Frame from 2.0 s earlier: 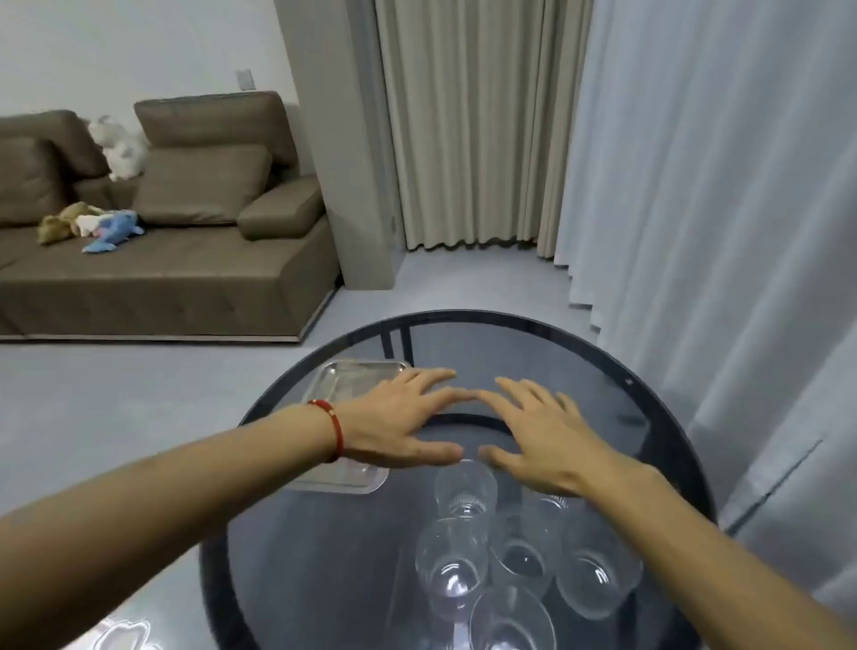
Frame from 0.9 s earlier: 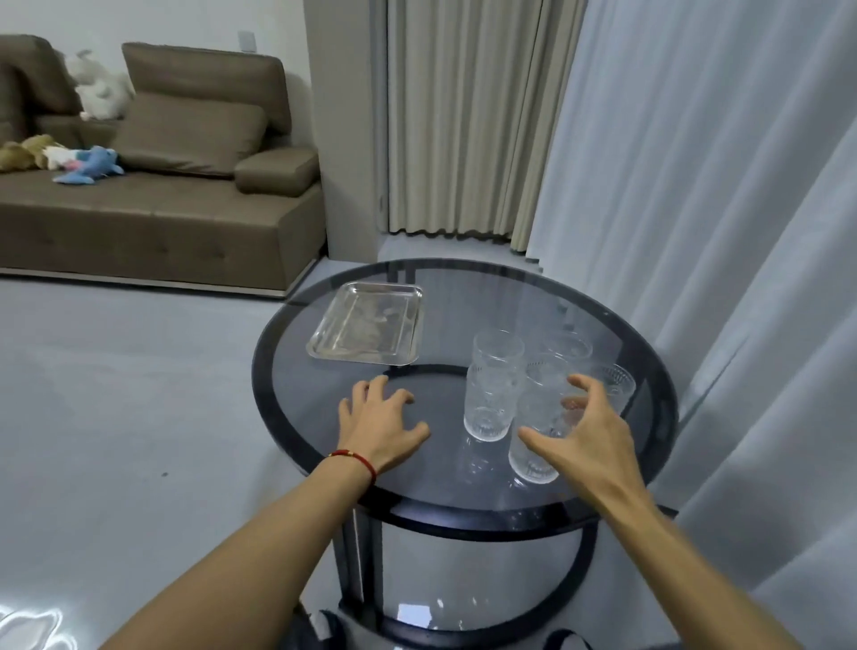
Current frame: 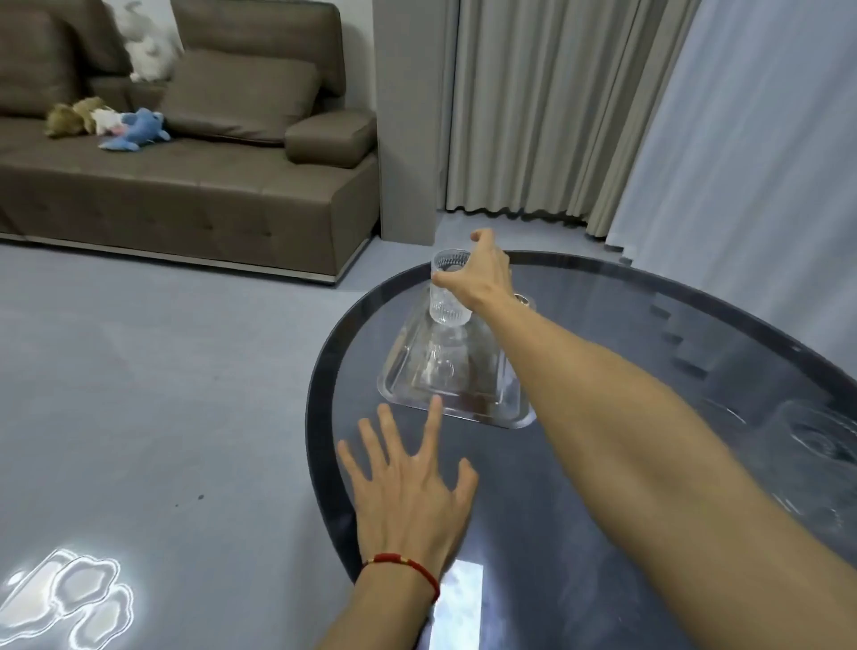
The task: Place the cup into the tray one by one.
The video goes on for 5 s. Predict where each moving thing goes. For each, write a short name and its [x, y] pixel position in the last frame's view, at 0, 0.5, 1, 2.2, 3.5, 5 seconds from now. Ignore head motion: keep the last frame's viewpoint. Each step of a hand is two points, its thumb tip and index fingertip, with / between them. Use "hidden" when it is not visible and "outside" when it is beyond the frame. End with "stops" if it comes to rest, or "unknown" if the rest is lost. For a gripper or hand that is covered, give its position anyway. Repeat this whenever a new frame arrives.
clear ribbed glass cup: [697, 440] [697, 440] [697, 440] [543, 323] [509, 306] [509, 306]
clear ribbed glass cup: [697, 538] [697, 538] [697, 538] [697, 538] [697, 538] [450, 333]
left hand: [465, 455]/[429, 389] [472, 458]/[446, 399] [466, 459]/[442, 407] [485, 477]/[459, 413] [485, 483]/[468, 423] [485, 481]/[458, 416]
right hand: [436, 275]/[472, 240] [428, 270]/[465, 239] [468, 350]/[468, 336] [526, 308]/[576, 269] [653, 508]/[656, 459] [432, 326]/[465, 278]

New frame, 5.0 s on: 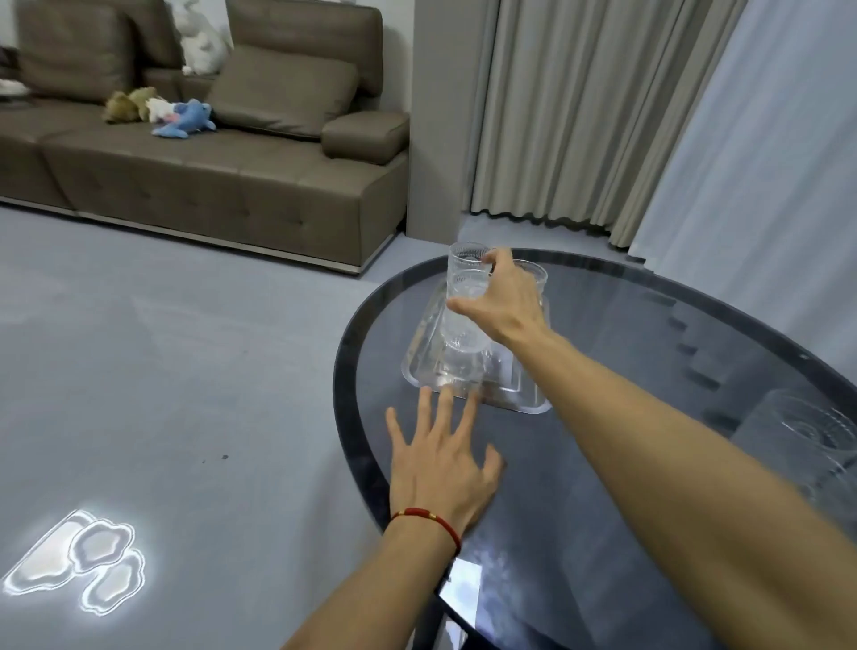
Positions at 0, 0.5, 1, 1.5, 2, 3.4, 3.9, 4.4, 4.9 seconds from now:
clear ribbed glass cup: [469, 311] [453, 302] [487, 316] stops
clear ribbed glass cup: [787, 513] [787, 513] [787, 513] [787, 513] [711, 531] [590, 376] stops
clear ribbed glass cup: outside outside outside outside outside outside outside [706, 494] [468, 347]
left hand: [491, 439]/[471, 384] [495, 440]/[475, 385] [495, 443]/[483, 385] [612, 510]/[605, 440] [603, 532]/[627, 470] [544, 462]/[549, 408] [679, 538]/[691, 477] [677, 524]/[647, 425] [491, 361]/[432, 324]
right hand: [453, 302]/[486, 262] [437, 290]/[466, 266] [532, 380]/[530, 358] [753, 511]/[812, 465] [668, 520]/[721, 441] [682, 446]/[670, 418] [832, 509]/outside [640, 475]/[703, 385] [652, 455]/[647, 441]

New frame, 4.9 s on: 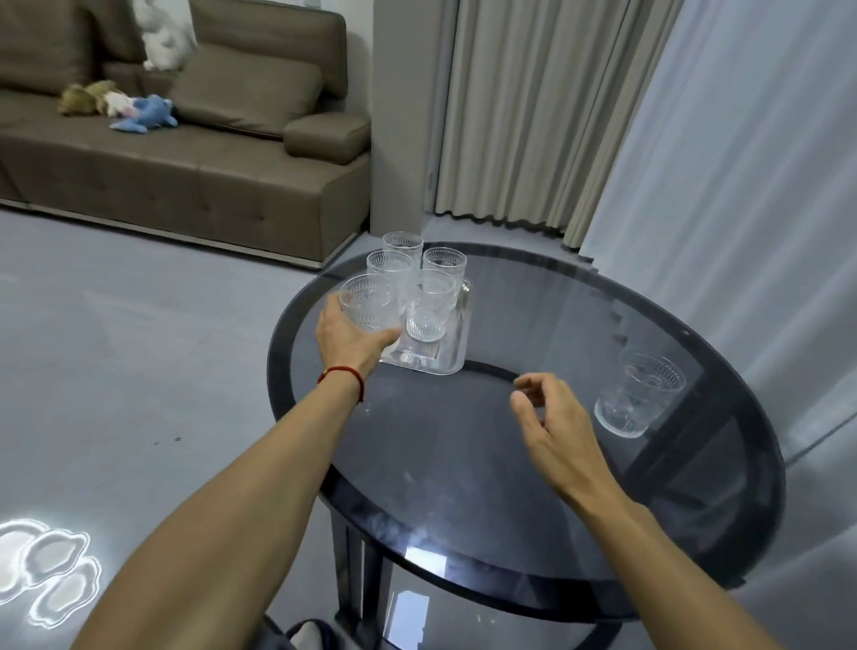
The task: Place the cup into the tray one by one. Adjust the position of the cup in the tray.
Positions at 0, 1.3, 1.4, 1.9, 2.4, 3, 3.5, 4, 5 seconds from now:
silver metal tray: [418, 335] [418, 335] [418, 335] [418, 335] [418, 335] [461, 384] [489, 403] stops
clear ribbed glass cup: [403, 248] [403, 248] [403, 248] [403, 248] [403, 248] [488, 290] [551, 327] [562, 328] [567, 329]
clear ribbed glass cup: [445, 267] [445, 267] [445, 267] [445, 267] [445, 267] [520, 336] [547, 384] [548, 382] [571, 377]
clear ribbed glass cup: [390, 273] [390, 273] [390, 273] [390, 273] [390, 273] [451, 309] [493, 326] [509, 325] hidden
clear ribbed glass cup: [430, 307] [430, 307] [430, 307] [430, 307] [430, 307] [483, 344] [487, 378] stops
clear ribbed glass cup: [370, 308] [401, 349] [401, 349] [401, 349] [401, 349] [411, 355] [442, 328] [463, 323] [438, 308]
clear ribbed glass cup: [639, 395] [644, 390] [642, 388] [510, 359] [460, 374] [458, 394] [428, 394] [435, 395] [435, 395]
left hand: [402, 327]/[354, 297] [442, 408]/[435, 382] [447, 417]/[441, 388] [463, 444]/[459, 408] [435, 440]/[428, 412] [394, 399]/[380, 391] [411, 380]/[421, 355] [481, 341]/[476, 319] [537, 323]/[559, 327]
right hand: [518, 394]/[517, 385] [605, 393]/[687, 389] [608, 383]/[686, 385] [487, 365]/[533, 335] [455, 380]/[480, 347] [487, 438]/[486, 435] [448, 463]/[451, 447] [522, 399]/[574, 362] [548, 392]/[586, 370]

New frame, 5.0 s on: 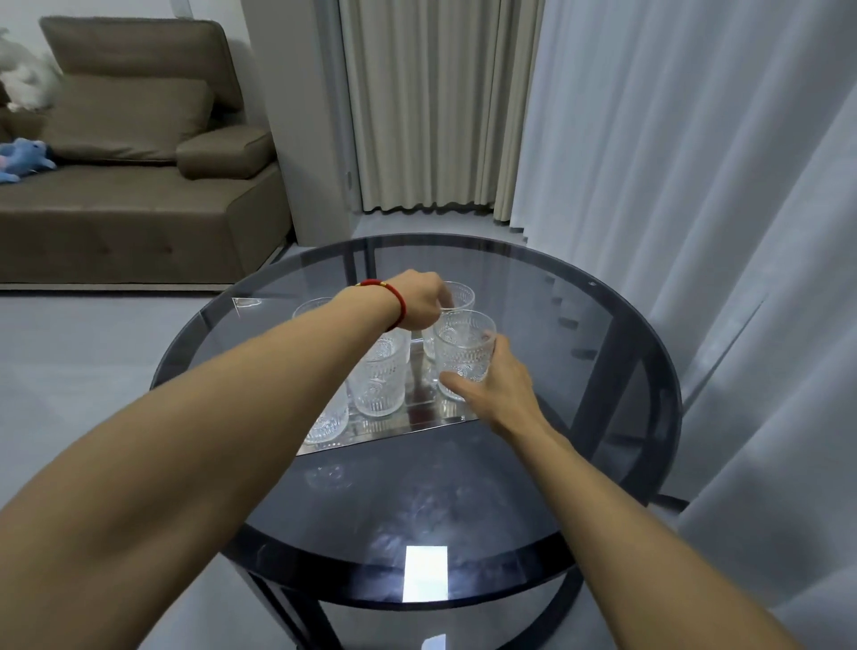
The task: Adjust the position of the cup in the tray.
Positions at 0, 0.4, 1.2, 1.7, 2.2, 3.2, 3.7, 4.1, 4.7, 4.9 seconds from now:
clear ribbed glass cup: [379, 375] [379, 375] [375, 377] [391, 375] [394, 375] [398, 371] [390, 368] stops
clear ribbed glass cup: [315, 311] [315, 311] hidden hidden [311, 313] [319, 333] [312, 325] stops
clear ribbed glass cup: [324, 409] [324, 409] [324, 409] [324, 409] [324, 409] [324, 409] [324, 409] [318, 389] [338, 381] [337, 381]
left hand: [419, 307]/[448, 306] [406, 310]/[447, 305] [359, 325]/[366, 301] [399, 344]/[387, 314] [408, 338]/[392, 314] [362, 319]/[366, 289] [297, 367]/[288, 314] [338, 421]/[281, 331] [357, 409]/[309, 324] [358, 407]/[310, 326]
right hand: [442, 374]/[481, 343] [441, 375]/[480, 346] [357, 390]/[402, 364] [402, 385]/[425, 390] [385, 385]/[425, 383] [399, 382]/[432, 393] [378, 399]/[393, 403] [351, 400]/[363, 389] [382, 384]/[387, 382] [412, 363]/[421, 372]

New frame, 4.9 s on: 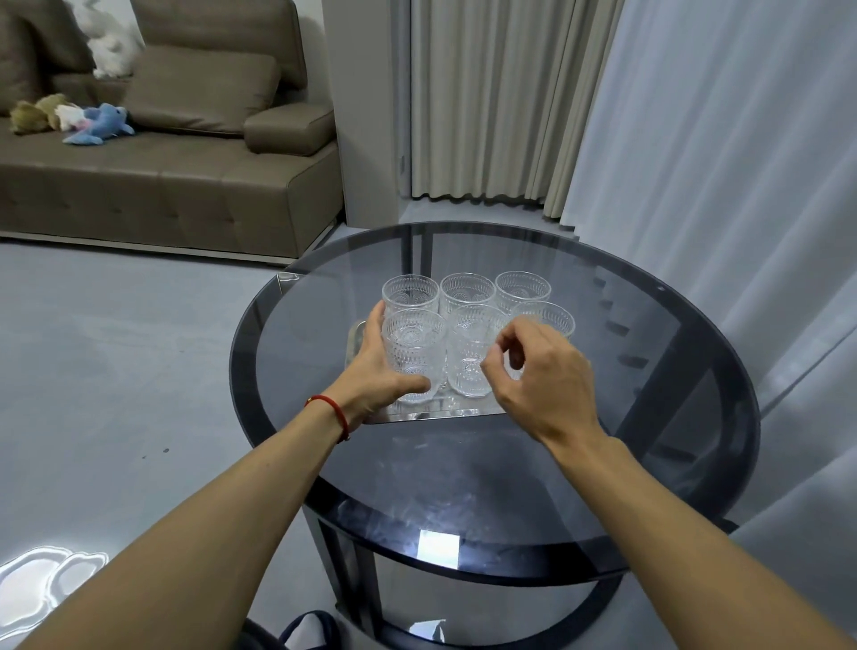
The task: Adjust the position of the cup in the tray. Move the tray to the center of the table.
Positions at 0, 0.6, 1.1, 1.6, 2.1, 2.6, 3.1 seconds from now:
silver metal tray: [465, 375] [465, 375] [465, 375] [462, 368] [428, 325] [409, 281] [404, 271]
clear ribbed glass cup: [521, 293] [521, 293] [521, 293] [521, 292] [490, 266] [461, 233] [455, 223]
clear ribbed glass cup: [542, 328] [536, 346] [536, 346] [535, 345] [490, 314] [462, 270] [456, 260]
clear ribbed glass cup: [466, 295] [466, 295] [466, 295] [467, 293] [441, 263] [420, 232] [416, 222]
clear ribbed glass cup: [471, 351] [471, 351] [471, 351] [472, 350] [434, 309] [415, 268] [412, 258]
clear ribbed glass cup: [410, 296] [410, 296] [410, 296] [410, 295] [391, 257] [378, 227] [376, 219]
clear ribbed glass cup: [412, 357] [414, 355] [414, 355] [411, 353] [382, 304] [371, 265] [369, 255]
left hand: [431, 384]/[387, 302] [429, 382]/[388, 300] [419, 388]/[374, 297] [396, 421]/[374, 362] [356, 353]/[340, 342] [350, 304]/[328, 287] [341, 280]/[320, 267]
right hand: [497, 346]/[506, 355] [537, 358]/[565, 332] [528, 380]/[561, 333] [510, 411]/[560, 354] [461, 363]/[512, 325] [439, 306]/[495, 280] [451, 303]/[498, 273]

